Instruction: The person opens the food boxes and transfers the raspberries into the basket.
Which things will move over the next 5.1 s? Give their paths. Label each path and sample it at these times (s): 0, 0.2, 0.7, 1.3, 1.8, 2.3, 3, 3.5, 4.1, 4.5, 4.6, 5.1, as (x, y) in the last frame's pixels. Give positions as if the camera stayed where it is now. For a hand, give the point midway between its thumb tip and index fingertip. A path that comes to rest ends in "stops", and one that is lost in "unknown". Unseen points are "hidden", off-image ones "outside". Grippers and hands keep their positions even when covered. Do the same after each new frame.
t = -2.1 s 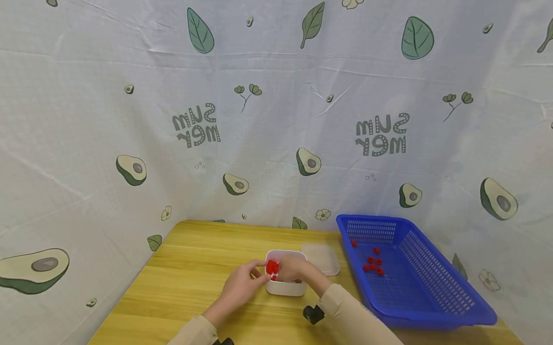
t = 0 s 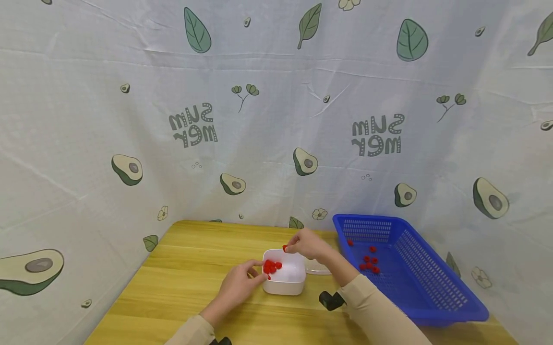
red raspberry: (285, 248) (291, 243) (311, 232) (339, 231) (352, 234) (362, 246) (367, 258) (360, 257) stops
right hand: (296, 253) (302, 248) (323, 238) (350, 234) (366, 239) (377, 251) (390, 258) (377, 250) (343, 234) (321, 241) (316, 244) (296, 256)

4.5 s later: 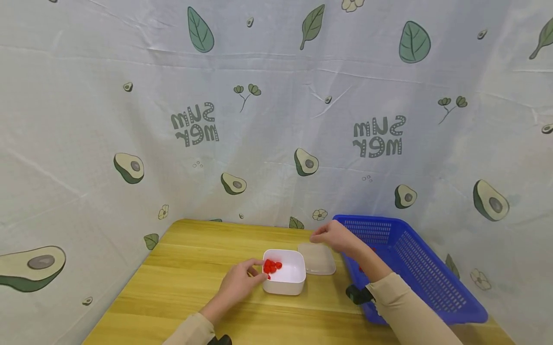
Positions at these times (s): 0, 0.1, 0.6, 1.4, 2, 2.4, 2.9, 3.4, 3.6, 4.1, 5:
red raspberry: (269, 277) (269, 277) (269, 277) (269, 277) hidden hidden hidden hidden hidden hidden (282, 257)
right hand: (321, 241) (316, 244) (296, 256) (282, 270) (279, 280) (279, 280) (279, 281) (283, 282) (283, 282) (282, 281) (293, 259)

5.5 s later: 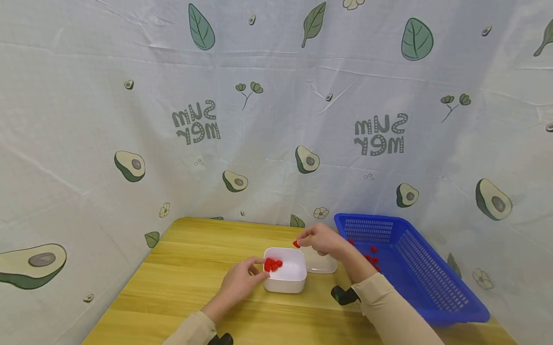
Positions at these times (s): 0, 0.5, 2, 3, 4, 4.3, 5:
red raspberry: (296, 243) (315, 234) (365, 244) (368, 259) (368, 259) hidden hidden
right hand: (308, 246) (327, 235) (379, 246) (389, 254) (349, 231) (337, 233) (309, 246)

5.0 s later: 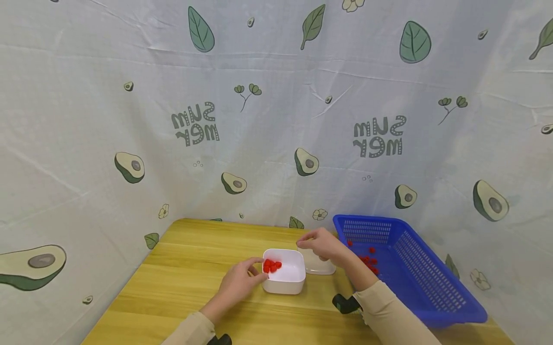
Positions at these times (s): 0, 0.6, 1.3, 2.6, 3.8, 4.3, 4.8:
red raspberry: hidden hidden hidden hidden (270, 270) (275, 259) (292, 241)
right hand: (308, 247) (289, 259) (281, 271) (278, 280) (279, 273) (287, 261) (303, 244)

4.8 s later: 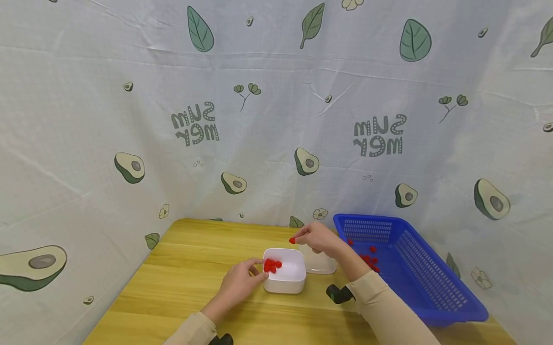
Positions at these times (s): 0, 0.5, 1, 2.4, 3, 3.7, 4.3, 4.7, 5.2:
red raspberry: (292, 241) (316, 233) (336, 231) (366, 257) (355, 253) stops
right hand: (304, 243) (327, 236) (349, 232) (381, 252) (367, 244) (343, 235) (321, 243) (310, 253) (296, 265)

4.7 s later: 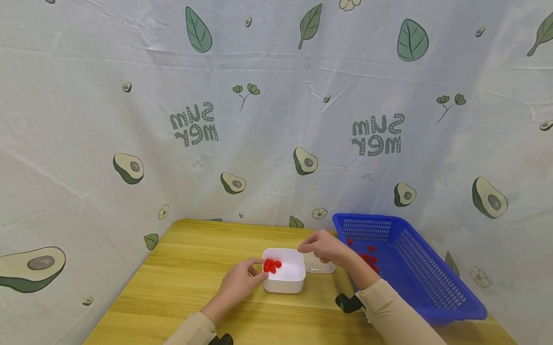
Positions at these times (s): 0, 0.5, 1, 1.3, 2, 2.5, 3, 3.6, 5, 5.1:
right hand: (309, 252) (296, 264) (286, 273) (284, 279) (282, 283) (278, 282) (281, 277) (285, 272) stops

